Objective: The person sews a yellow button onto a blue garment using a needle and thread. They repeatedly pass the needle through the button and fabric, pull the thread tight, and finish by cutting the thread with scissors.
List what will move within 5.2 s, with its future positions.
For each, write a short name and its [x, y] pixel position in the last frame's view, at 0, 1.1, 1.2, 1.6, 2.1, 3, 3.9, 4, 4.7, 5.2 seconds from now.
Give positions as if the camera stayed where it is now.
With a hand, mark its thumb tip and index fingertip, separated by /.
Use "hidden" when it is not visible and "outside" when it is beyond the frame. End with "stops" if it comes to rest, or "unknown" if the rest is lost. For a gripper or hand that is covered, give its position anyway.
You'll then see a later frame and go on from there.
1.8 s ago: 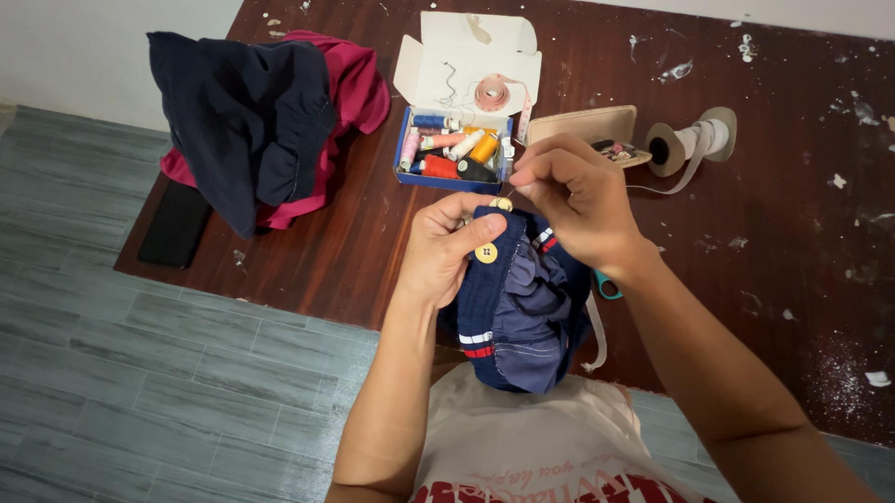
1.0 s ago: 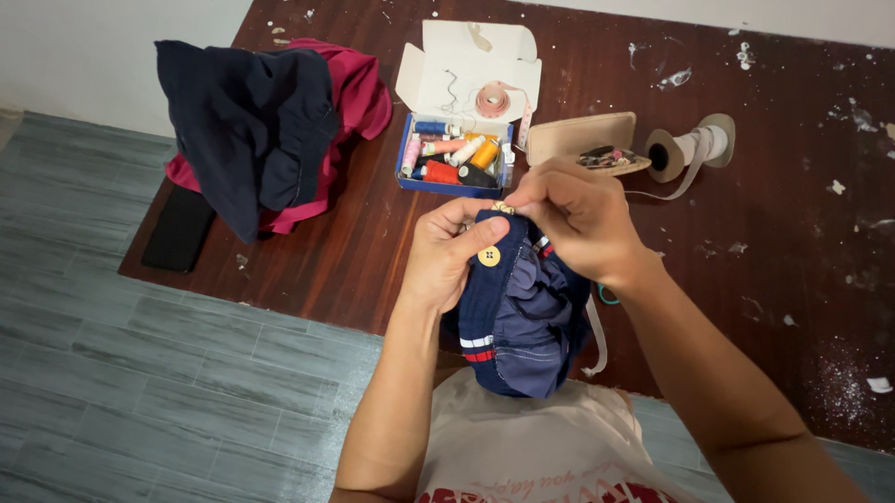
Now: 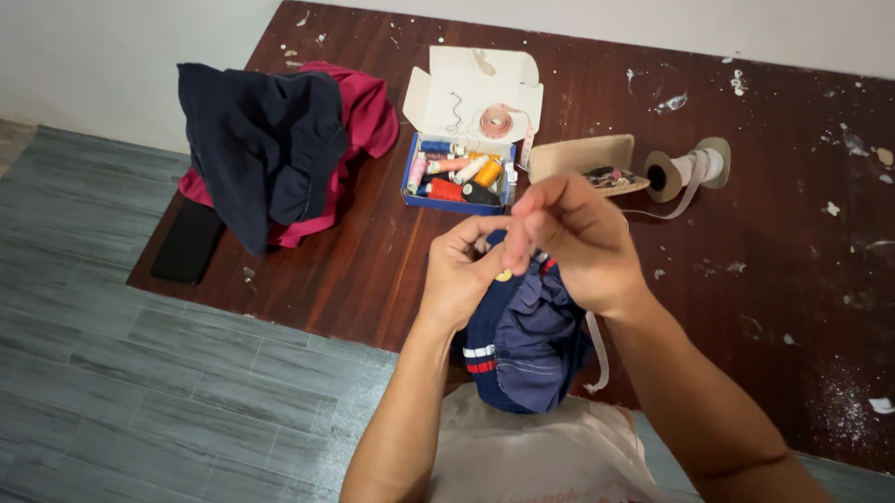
teal-handled scissors: [607, 295] [607, 295] [607, 295] [607, 295] [605, 290] [572, 269] [578, 255] [585, 251] [580, 262] [577, 253]
sewing needle with thread: [510, 217] [513, 131] [526, 124] hidden hidden hidden hidden hidden hidden hidden
left hand: [515, 242]/[517, 223] [521, 224]/[519, 211] [513, 220]/[512, 208] [502, 203]/[480, 176] [495, 200]/[505, 183] [502, 248]/[512, 185] [503, 251]/[508, 181] [501, 246]/[502, 174] [486, 94]/[491, 77] [509, 171]/[518, 160]
right hand: [537, 216]/[524, 211] [540, 116]/[532, 117] [548, 112]/[542, 110] [594, 260]/[598, 254] [619, 313]/[620, 284] [617, 283]/[596, 237] [620, 271]/[595, 236] [625, 276]/[600, 237] [604, 278]/[607, 269] [534, 128]/[517, 132]

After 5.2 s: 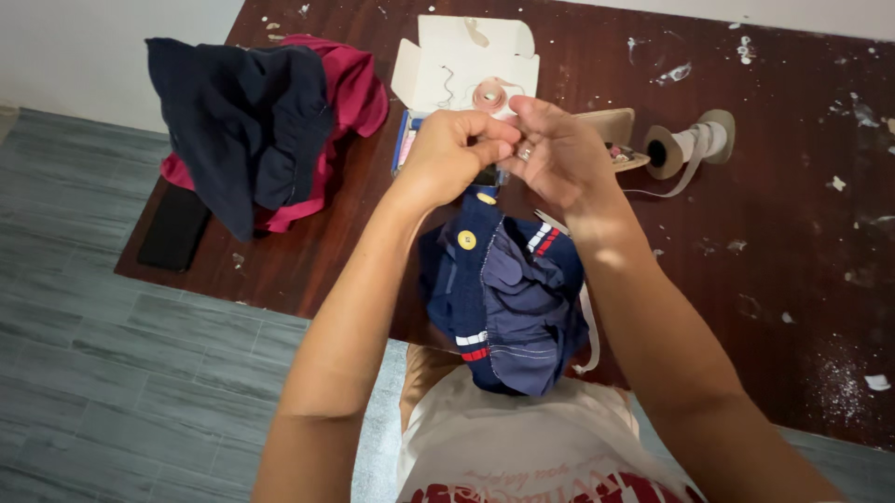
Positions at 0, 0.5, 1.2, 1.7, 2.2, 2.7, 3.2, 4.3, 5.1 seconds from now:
navy blue garment with yellow buttons: [506, 296] [506, 296] [506, 296] [506, 296] [506, 296] [506, 296] [506, 296] [484, 210] [307, 190]
black thread spool: [480, 175] [480, 175] [480, 175] [483, 171] [470, 153] [478, 163] [454, 146] hidden [470, 188]
sewing needle with thread: hidden hidden [514, 129] [509, 142] [497, 155] [498, 160] hidden hidden hidden
left hand: [506, 148]/[514, 137] [492, 155]/[501, 144] [477, 183]/[469, 174] [475, 188]/[473, 163] [460, 154]/[452, 123] [471, 166]/[460, 129] [450, 152]/[435, 126] [448, 232]/[434, 182] [305, 190]/[265, 146]
right hand: [531, 104]/[515, 109] [513, 120]/[490, 121] [536, 96]/[536, 87] [517, 152]/[513, 145] [512, 163]/[510, 155] [509, 167]/[513, 161] [513, 164]/[523, 130] [537, 111]/[555, 92] [504, 171]/[506, 137]

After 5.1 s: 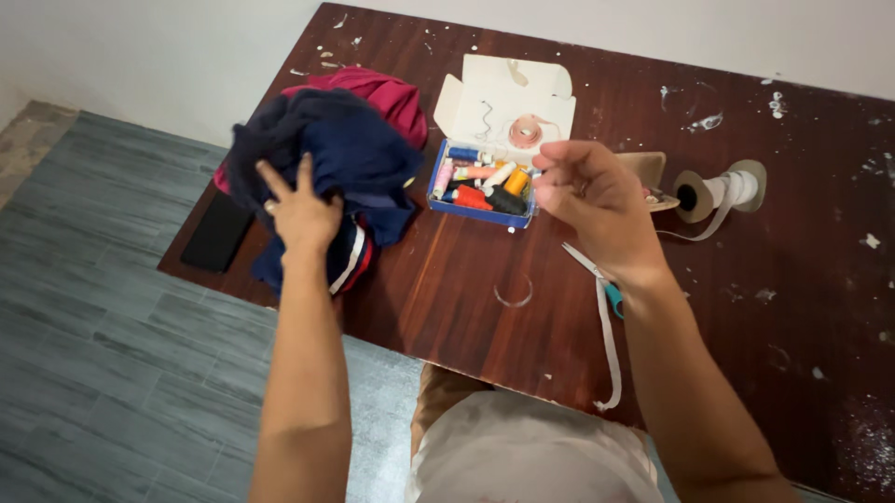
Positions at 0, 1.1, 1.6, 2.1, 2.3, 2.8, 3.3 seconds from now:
navy blue garment with yellow buttons: [343, 196] [340, 245] stops
left hand: [340, 196]/[307, 152] [353, 210]/[426, 164] [346, 229]/[402, 181] [516, 249]/[482, 186] [506, 253]/[474, 197] [502, 257]/[495, 204] [355, 230]/[425, 183]
right hand: [543, 187]/[546, 156] [714, 182]/[612, 150] [714, 202]/[618, 173] [531, 257]/[574, 175] [535, 265]/[572, 182] [549, 252]/[571, 196] [725, 198]/[644, 188]

